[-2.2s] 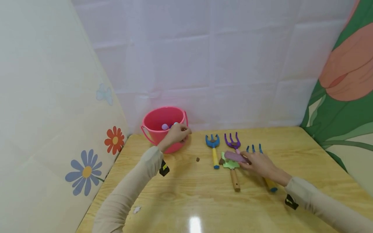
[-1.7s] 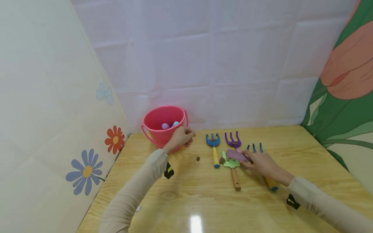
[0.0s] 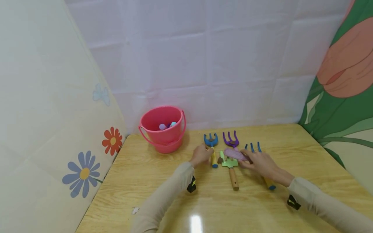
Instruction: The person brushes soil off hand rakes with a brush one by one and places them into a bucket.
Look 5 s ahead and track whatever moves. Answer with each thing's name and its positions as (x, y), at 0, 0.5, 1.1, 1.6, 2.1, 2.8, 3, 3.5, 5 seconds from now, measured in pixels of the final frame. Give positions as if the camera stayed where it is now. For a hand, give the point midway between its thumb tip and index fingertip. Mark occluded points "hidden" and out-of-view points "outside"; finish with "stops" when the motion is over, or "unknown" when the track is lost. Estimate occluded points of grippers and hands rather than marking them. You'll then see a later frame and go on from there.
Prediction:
purple brush: (236, 155) (236, 155) (236, 156) (236, 156) (235, 156) (233, 155) (232, 155) (229, 154) (219, 153)
blue hand rake with yellow handle: (212, 149) (212, 149) (212, 149) (212, 149) (209, 150) (205, 150) (204, 150) (202, 150) (198, 155)
left hand: (214, 153) (215, 154) (217, 155) (216, 156) (214, 156) (210, 155) (209, 156) (207, 155) (203, 160)
right hand: (243, 158) (243, 158) (242, 160) (243, 159) (241, 159) (239, 158) (238, 157) (236, 157) (226, 156)

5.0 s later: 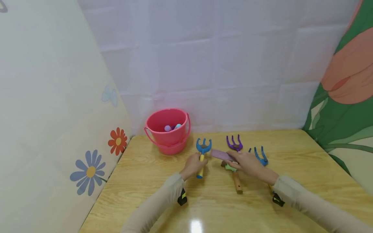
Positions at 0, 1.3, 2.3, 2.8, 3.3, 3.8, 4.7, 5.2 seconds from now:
blue hand rake with yellow handle: (202, 157) (206, 162) (207, 162) (206, 162) (206, 162) (205, 161) (200, 155) (198, 148)
left hand: (207, 162) (211, 168) (211, 168) (210, 169) (211, 169) (209, 167) (204, 161) (199, 153)
right hand: (230, 159) (225, 161) (226, 158) (226, 159) (229, 157) (234, 157) (237, 161) (239, 163)

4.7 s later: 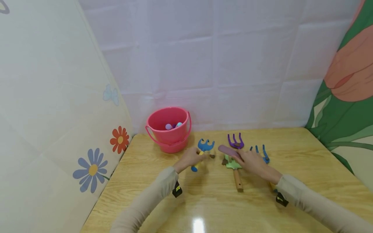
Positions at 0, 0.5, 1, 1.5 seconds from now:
blue hand rake with yellow handle: (201, 153) (199, 146) (191, 131) (181, 123)
left hand: (205, 160) (200, 151) (191, 136) (182, 126)

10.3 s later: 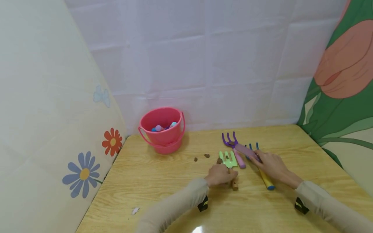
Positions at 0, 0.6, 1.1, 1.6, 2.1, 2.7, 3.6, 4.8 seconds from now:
purple brush: (246, 151) (244, 151) (245, 152) (244, 151) (239, 151) (234, 150) (222, 154) (224, 152)
green hand rake with wooden handle: (231, 169) (230, 169) (228, 169) (227, 169) (222, 167) (218, 166) (211, 166) (209, 166)
left hand: (234, 179) (233, 179) (232, 178) (230, 177) (227, 177) (223, 175) (215, 173) (212, 173)
right hand: (256, 157) (255, 158) (255, 158) (254, 158) (250, 156) (243, 155) (231, 158) (232, 157)

